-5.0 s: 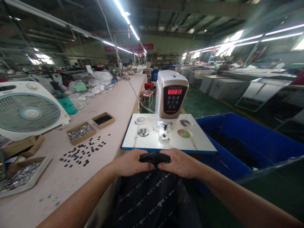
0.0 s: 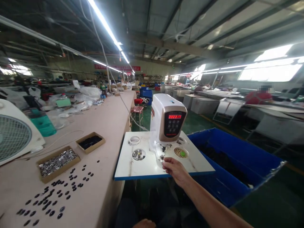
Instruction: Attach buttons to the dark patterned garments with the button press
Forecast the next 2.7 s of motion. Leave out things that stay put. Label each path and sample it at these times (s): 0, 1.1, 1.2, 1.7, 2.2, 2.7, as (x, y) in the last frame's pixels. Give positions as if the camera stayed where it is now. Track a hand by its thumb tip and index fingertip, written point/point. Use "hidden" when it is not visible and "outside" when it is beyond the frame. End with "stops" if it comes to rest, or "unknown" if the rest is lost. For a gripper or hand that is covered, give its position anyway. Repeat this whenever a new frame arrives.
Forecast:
small black button: (162, 160) outside outside outside outside hidden
right hand: (163, 164)/(164, 161) outside outside outside outside outside

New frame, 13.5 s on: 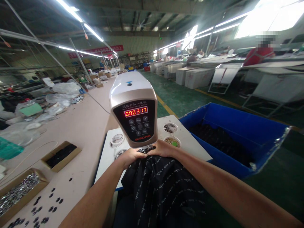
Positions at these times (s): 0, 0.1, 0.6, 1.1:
left hand: (148, 157)/(149, 154) (149, 157)/(149, 155) (149, 156)/(147, 156) (146, 158)/(142, 160)

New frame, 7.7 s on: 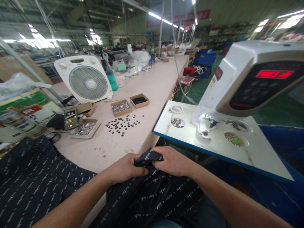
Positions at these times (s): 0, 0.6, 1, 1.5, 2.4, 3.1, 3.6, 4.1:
dark patterned garment: (150, 193) (158, 175) (127, 178) (127, 182) (162, 212) (163, 218) (162, 211) (165, 221)
small black button: hidden hidden (124, 132) (123, 131) (165, 191) (166, 198) hidden hidden
left hand: (148, 174)/(150, 171) (154, 177)/(152, 177) (157, 175)/(154, 177) (156, 179)/(155, 179) (158, 199)/(164, 199) (157, 201)/(164, 204) (153, 199)/(158, 203) (163, 209)/(158, 207)
right hand: (157, 162)/(153, 162) (153, 165)/(146, 153) (127, 134)/(125, 133) (126, 131)/(125, 133) (171, 197)/(164, 184) (169, 200)/(159, 190) outside/(160, 188) (171, 204)/(158, 186)

